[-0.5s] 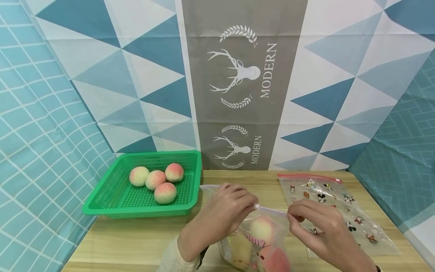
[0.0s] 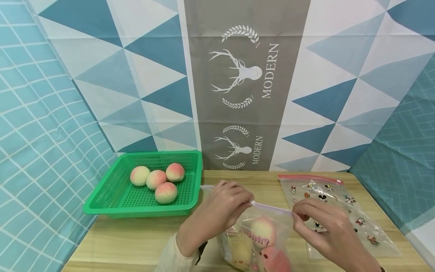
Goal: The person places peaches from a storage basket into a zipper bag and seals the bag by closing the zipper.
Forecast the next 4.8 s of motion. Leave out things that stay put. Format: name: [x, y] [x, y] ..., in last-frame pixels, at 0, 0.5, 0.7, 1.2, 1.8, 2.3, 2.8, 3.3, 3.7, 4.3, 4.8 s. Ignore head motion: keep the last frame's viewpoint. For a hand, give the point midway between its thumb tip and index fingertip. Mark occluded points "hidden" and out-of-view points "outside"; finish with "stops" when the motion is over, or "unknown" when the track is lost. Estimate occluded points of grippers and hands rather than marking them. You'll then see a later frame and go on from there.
clear Berry Bunny zipper bag of peaches: [255, 236] [255, 236] [255, 235] [255, 233] [256, 231] [257, 230] [256, 228] [257, 227] [256, 226] [254, 218] [248, 200]
left hand: [249, 205] [242, 201] [240, 200] [234, 198] [229, 196] [224, 195] [216, 193] [208, 190] [206, 189] [203, 184] [200, 172]
right hand: [293, 220] [297, 215] [298, 214] [299, 209] [305, 206] [307, 202] [308, 200] [309, 198] [308, 197] [303, 189] [293, 170]

